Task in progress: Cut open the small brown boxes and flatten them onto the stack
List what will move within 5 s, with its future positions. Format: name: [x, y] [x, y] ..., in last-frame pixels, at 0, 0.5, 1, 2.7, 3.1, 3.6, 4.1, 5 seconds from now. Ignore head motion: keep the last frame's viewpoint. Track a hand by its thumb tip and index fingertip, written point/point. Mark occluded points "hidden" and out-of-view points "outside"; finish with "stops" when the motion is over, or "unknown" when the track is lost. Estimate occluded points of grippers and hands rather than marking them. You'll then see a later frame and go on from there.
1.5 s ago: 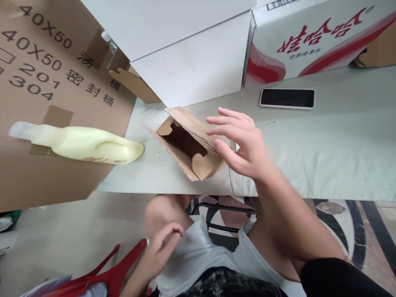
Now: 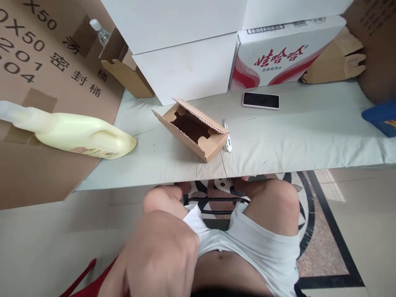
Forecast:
small brown cardboard box: [194, 130] [194, 130] [190, 131] [195, 125] [187, 128] stops
white utility knife: [228, 138] [228, 138] [228, 138] [228, 138] [228, 138] [228, 138] [227, 133] [250, 118]
left hand: [179, 247]/[196, 253] [152, 150]/[161, 164] [162, 126]/[157, 112] [178, 136]/[177, 144] [179, 146]/[184, 133] [177, 143]/[180, 138] [175, 143]/[177, 138] [178, 141]/[181, 136]

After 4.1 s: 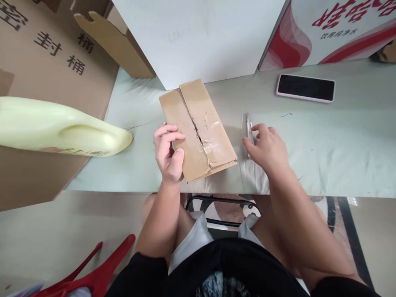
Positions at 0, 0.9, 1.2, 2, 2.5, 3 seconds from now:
white utility knife: [249, 132] [315, 122] [287, 172] [256, 195] [267, 205] [302, 153]
left hand: [181, 150]/[184, 141] [185, 148]/[189, 139] [187, 150]/[189, 139] stops
right hand: [246, 139]/[249, 133] [287, 121]/[281, 123] [252, 160]/[238, 154] [230, 167]/[231, 174] [231, 172]/[233, 179] [294, 141]/[294, 143]

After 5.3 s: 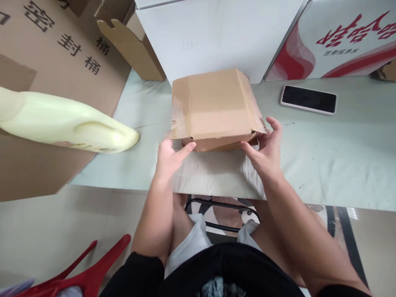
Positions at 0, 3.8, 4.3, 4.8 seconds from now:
small brown cardboard box: [215, 111] [202, 127] [209, 122] [211, 119]
right hand: [239, 143]/[265, 119] [256, 131]/[266, 123] [263, 128]/[258, 122] [273, 125]/[262, 122]

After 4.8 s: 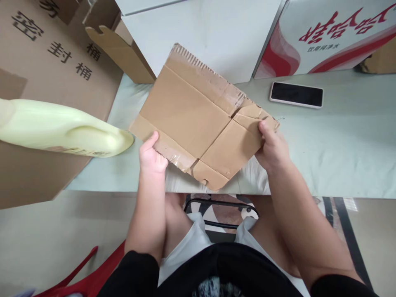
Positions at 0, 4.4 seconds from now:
small brown cardboard box: [121, 46] [193, 127]
right hand: [258, 120]/[250, 119] [245, 147]/[236, 153]

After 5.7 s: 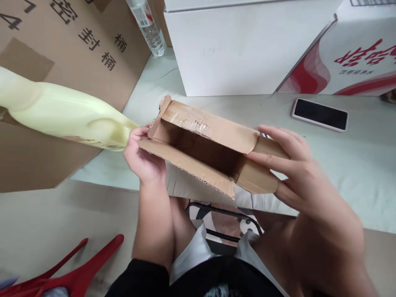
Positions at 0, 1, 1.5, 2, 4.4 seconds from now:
small brown cardboard box: [201, 148] [206, 147] [206, 149] [204, 143] [230, 146]
left hand: [128, 138]/[147, 133] [133, 156]/[148, 160] [172, 142]/[161, 125] [161, 138]/[164, 128] [203, 149]/[200, 148]
right hand: [266, 169]/[241, 161] [248, 160]/[251, 129] [248, 169]/[234, 158] [249, 153]/[241, 133] [234, 182]/[219, 171]

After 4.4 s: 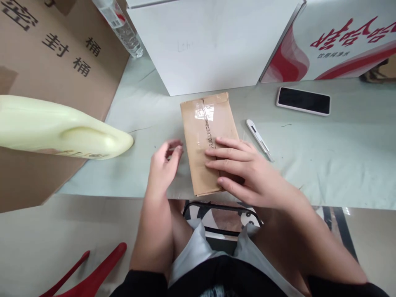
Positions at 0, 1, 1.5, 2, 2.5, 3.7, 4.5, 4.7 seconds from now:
small brown cardboard box: [210, 143] [203, 163] [223, 177] [233, 180] stops
white utility knife: [259, 139] [254, 134] [316, 121] [312, 145] [285, 189] [257, 185] stops
left hand: [187, 149]/[186, 149] [187, 164]/[187, 141] [209, 179]/[209, 150] [216, 180]/[219, 153] [218, 183]/[223, 154] stops
right hand: [216, 180]/[202, 170] [254, 143]/[253, 136] [296, 133]/[310, 121] [281, 142]/[308, 147] [234, 170]/[234, 165] [230, 166]/[232, 160] stops

